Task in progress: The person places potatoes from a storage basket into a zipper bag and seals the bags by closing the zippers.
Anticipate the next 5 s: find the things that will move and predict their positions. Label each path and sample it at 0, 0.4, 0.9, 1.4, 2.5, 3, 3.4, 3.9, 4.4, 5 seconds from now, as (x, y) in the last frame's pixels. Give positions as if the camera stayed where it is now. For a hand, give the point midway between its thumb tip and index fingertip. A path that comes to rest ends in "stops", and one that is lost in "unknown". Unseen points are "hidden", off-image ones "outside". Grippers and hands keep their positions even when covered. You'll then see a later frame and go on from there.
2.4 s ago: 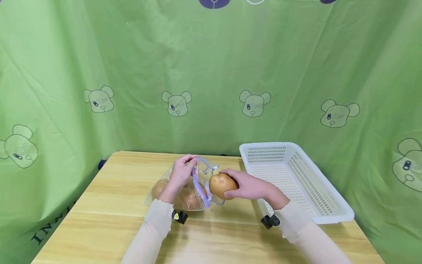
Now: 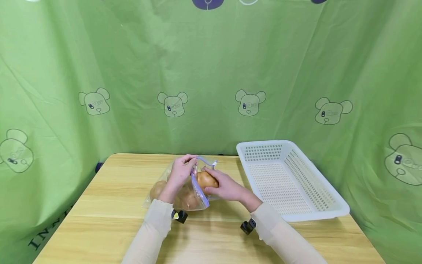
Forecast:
clear zipper bag with purple seal: (185, 187) (184, 187) (184, 187) (184, 185) (182, 185) (187, 179) (192, 178) (201, 172) (206, 168) (207, 169)
brown potato: (207, 180) (206, 179) (204, 177) (200, 174) hidden hidden (183, 165) (201, 160) (202, 163) (202, 166)
left hand: (208, 158) (208, 158) (208, 157) (208, 157) (204, 152) (195, 147) (192, 144) (189, 138) (187, 137) (190, 145)
right hand: (215, 177) (214, 177) (215, 174) (213, 174) (214, 191) (221, 178) (229, 161) (238, 146) (244, 142) (246, 146)

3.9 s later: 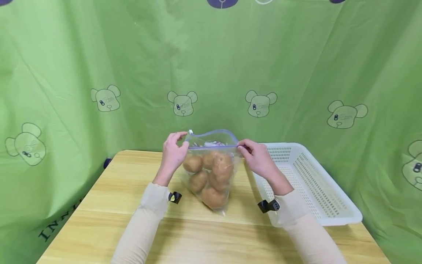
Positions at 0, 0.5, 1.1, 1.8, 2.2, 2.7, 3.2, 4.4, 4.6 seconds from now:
brown potato: (210, 161) (210, 163) (210, 166) (212, 175) (214, 177) (214, 178) (213, 178) (212, 182) (213, 182)
left hand: (198, 138) (196, 136) (199, 144) (190, 144) (192, 145) (197, 147) (200, 148) (206, 150) (204, 150)
right hand: (247, 147) (253, 144) (256, 147) (263, 145) (263, 143) (244, 142) (217, 149) (209, 152) (211, 150)

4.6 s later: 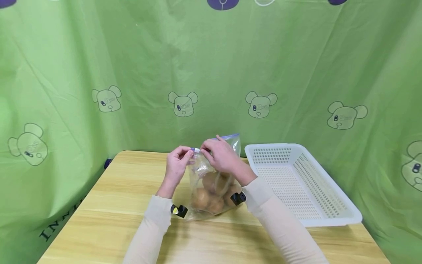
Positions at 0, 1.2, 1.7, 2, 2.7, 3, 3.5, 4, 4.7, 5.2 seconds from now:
brown potato: (213, 183) (213, 184) (214, 185) (215, 185) (215, 187) (214, 187) (213, 189) (210, 191) (207, 191) (206, 185)
left hand: (204, 150) (201, 150) (199, 151) (198, 151) (193, 150) (191, 150) (189, 150) (186, 153) (184, 149) (187, 141)
right hand: (211, 151) (210, 152) (215, 153) (218, 153) (238, 152) (246, 151) (256, 152) (264, 157) (258, 152) (252, 144)

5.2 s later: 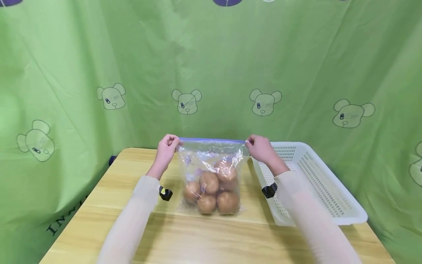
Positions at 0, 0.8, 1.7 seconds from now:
brown potato: (209, 183) (207, 177) (208, 174)
left hand: (190, 139) (193, 146) (193, 159)
right hand: (256, 142) (249, 150) (244, 155)

